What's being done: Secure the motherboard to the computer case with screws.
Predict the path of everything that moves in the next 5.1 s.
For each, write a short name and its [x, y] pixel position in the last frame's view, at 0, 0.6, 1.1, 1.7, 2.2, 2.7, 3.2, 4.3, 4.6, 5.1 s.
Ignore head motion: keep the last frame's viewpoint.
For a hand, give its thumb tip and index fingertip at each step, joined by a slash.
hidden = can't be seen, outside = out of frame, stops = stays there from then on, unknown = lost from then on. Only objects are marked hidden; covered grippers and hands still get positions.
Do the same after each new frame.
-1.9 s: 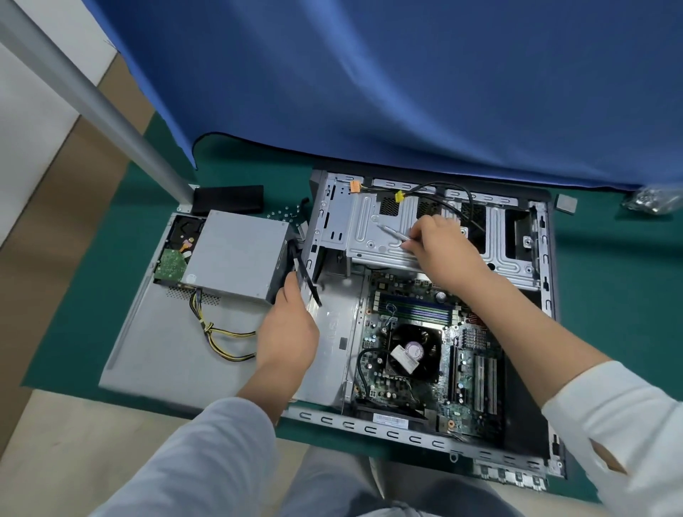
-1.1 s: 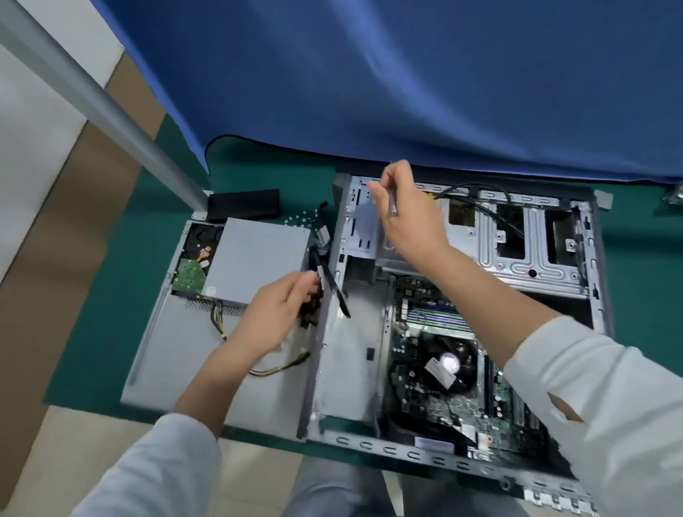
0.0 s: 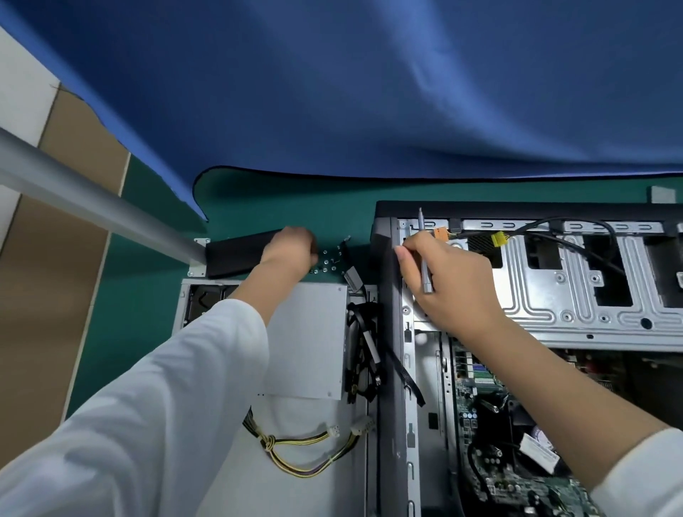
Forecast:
silver precision screwdriver: [424, 256] [564, 346] [645, 429] [636, 442] [648, 446] [623, 425] [626, 424] [505, 344] [497, 331] [494, 330]
small silver screw: hidden hidden [541, 388] [550, 406] [562, 409] [553, 408] [546, 399] hidden hidden hidden
left hand: [309, 254]/[305, 253] [442, 318]/[456, 321] [532, 388]/[530, 383] [545, 403]/[559, 406] [559, 404]/[573, 409] [551, 403]/[564, 413] [548, 399]/[547, 396] [477, 391]/[476, 354] [474, 396]/[504, 369] [464, 401]/[512, 378]
right hand: [403, 248]/[408, 257] [519, 320]/[507, 320] [611, 417]/[626, 424] [597, 433]/[619, 441] [612, 436]/[630, 444] [592, 422]/[597, 422] [597, 421]/[596, 418] [487, 343]/[484, 341] [480, 330]/[475, 333] [474, 330]/[473, 330]

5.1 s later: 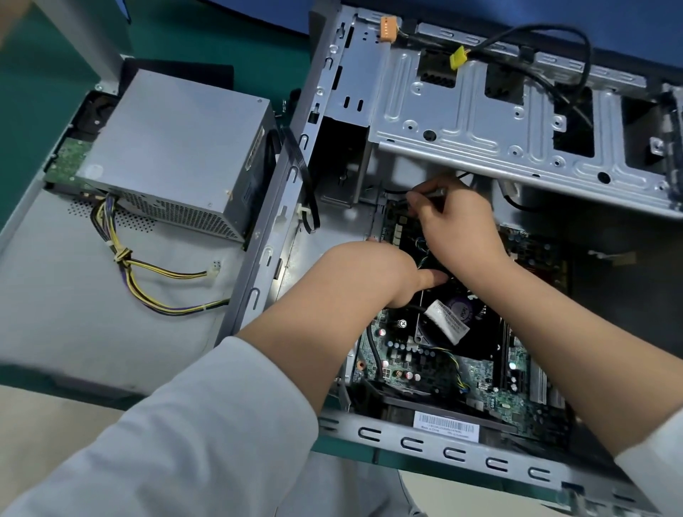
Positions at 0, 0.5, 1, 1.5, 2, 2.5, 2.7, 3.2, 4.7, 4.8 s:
left hand: [381, 273]/[443, 265] [397, 273]/[442, 263] [397, 274]/[447, 262] [398, 274]/[450, 260] [392, 276]/[398, 276] [386, 274]/[392, 271] [394, 274]/[386, 268] [404, 270]/[451, 261] [406, 270]/[445, 257] [411, 269]/[437, 263]
right hand: [411, 191]/[409, 194] [408, 199]/[405, 193] [402, 196]/[425, 212] [406, 190]/[425, 201] [426, 201]/[417, 195] [429, 204]/[422, 198] [415, 198]/[417, 196] [417, 198]/[421, 204] [409, 195]/[408, 185] [413, 197]/[413, 188]

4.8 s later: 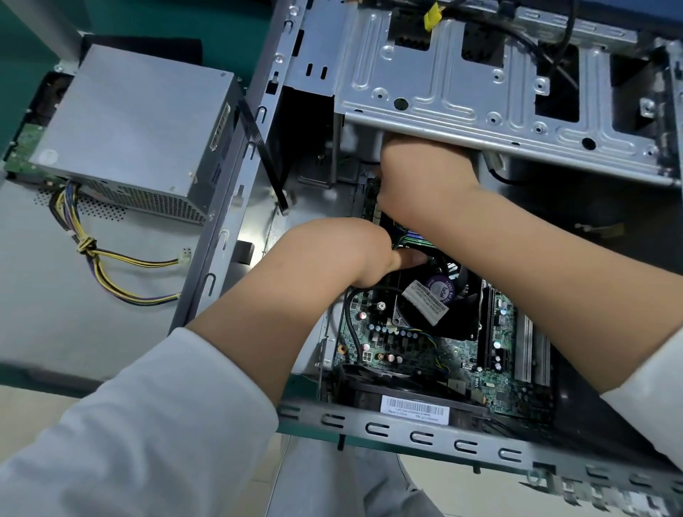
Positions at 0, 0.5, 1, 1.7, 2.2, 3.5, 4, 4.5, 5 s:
silver precision screwdriver: hidden hidden hidden hidden [429, 183] [332, 3] outside [408, 19] [594, 131]
left hand: [391, 249]/[420, 242] [395, 250]/[406, 251] [389, 247]/[413, 240] [386, 249]/[429, 234] [385, 198]/[373, 173] [240, 59]/[251, 60] [231, 67]/[240, 73] outside [451, 161]/[466, 151]
right hand: [390, 173]/[389, 164] [412, 175]/[379, 138] [393, 162]/[400, 165] [392, 174]/[398, 179] [403, 181]/[403, 178] outside outside outside [552, 102]/[565, 128]

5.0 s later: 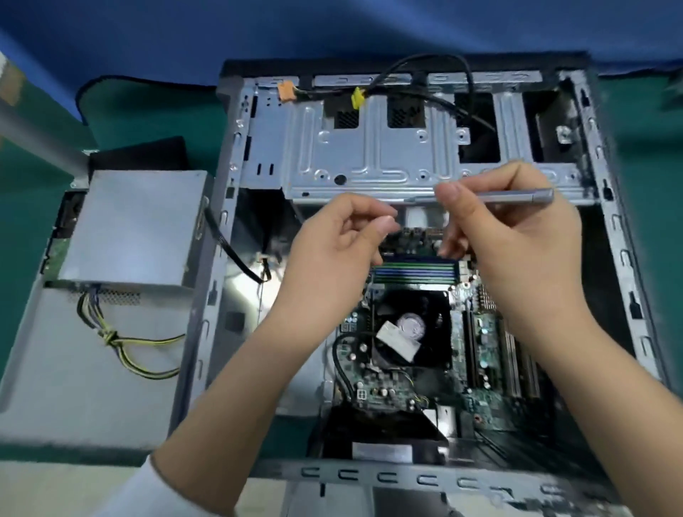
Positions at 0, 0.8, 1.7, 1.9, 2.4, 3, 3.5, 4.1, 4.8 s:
silver precision screwdriver: [480, 197] [495, 232] [484, 228] [489, 230] [538, 231] [518, 233] [505, 220] stops
small silver screw: hidden [416, 230] [407, 228] [415, 230] [460, 228] hidden hidden hidden hidden
left hand: [387, 223]/[393, 217] [411, 243]/[412, 225] [403, 231]/[407, 224] [411, 237]/[413, 228] [425, 279]/[419, 255] [408, 298]/[407, 273] [392, 283]/[406, 273] stops
right hand: [441, 180]/[459, 196] [466, 227]/[476, 232] [459, 224]/[470, 230] [471, 227]/[473, 230] [521, 220]/[525, 220] [499, 228]/[498, 227] [496, 225]/[490, 224] stops

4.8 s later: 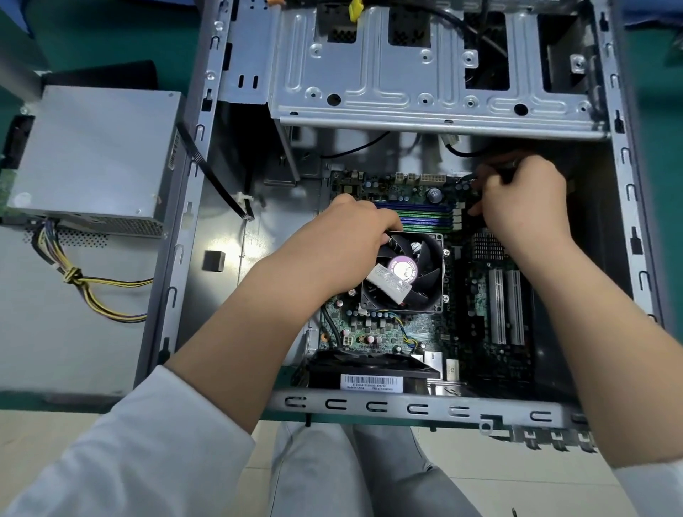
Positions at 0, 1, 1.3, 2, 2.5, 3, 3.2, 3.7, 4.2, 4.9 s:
left hand: [381, 228]/[399, 219] [372, 229]/[399, 216] [369, 231]/[400, 215] [364, 231]/[399, 215] [365, 230]/[399, 216] [365, 230]/[400, 214] [366, 230]/[401, 215] [368, 229]/[400, 214] [373, 232]/[400, 217] [380, 229]/[399, 218]
right hand: [496, 169]/[485, 174] [484, 177]/[477, 176] [480, 166]/[485, 176] [488, 177]/[494, 184] [512, 188]/[485, 171] [474, 173]/[493, 181] [504, 193]/[501, 189] [496, 188]/[497, 187] [488, 181]/[485, 173] [477, 179]/[481, 172]

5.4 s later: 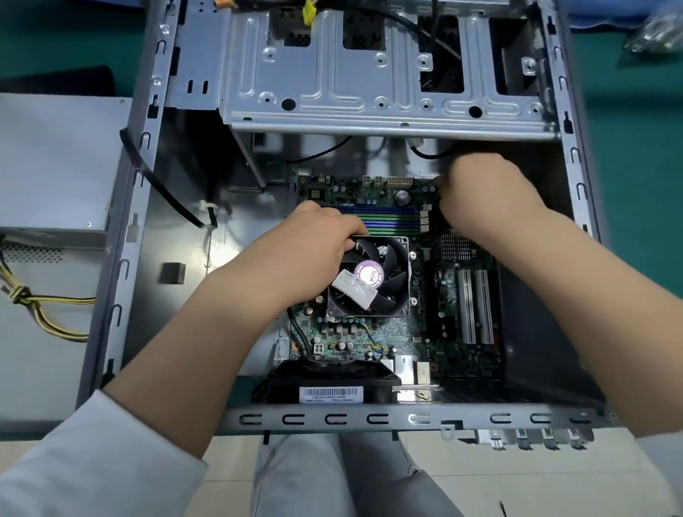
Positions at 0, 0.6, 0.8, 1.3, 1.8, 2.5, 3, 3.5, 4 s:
left hand: [348, 234]/[365, 223] [402, 175]/[401, 178] [407, 182]/[416, 175] [402, 175]/[424, 174] [403, 176]/[423, 177] [412, 176]/[415, 177] [410, 180]/[424, 178] [421, 180]/[426, 178] [414, 177]/[430, 175]
right hand: [449, 187]/[455, 188] [460, 191]/[467, 202] [460, 196]/[466, 205] [463, 193]/[469, 197] [468, 180]/[460, 178] [460, 183]/[445, 177] [436, 174]/[436, 168] [444, 173]/[444, 170] [453, 176]/[445, 171]

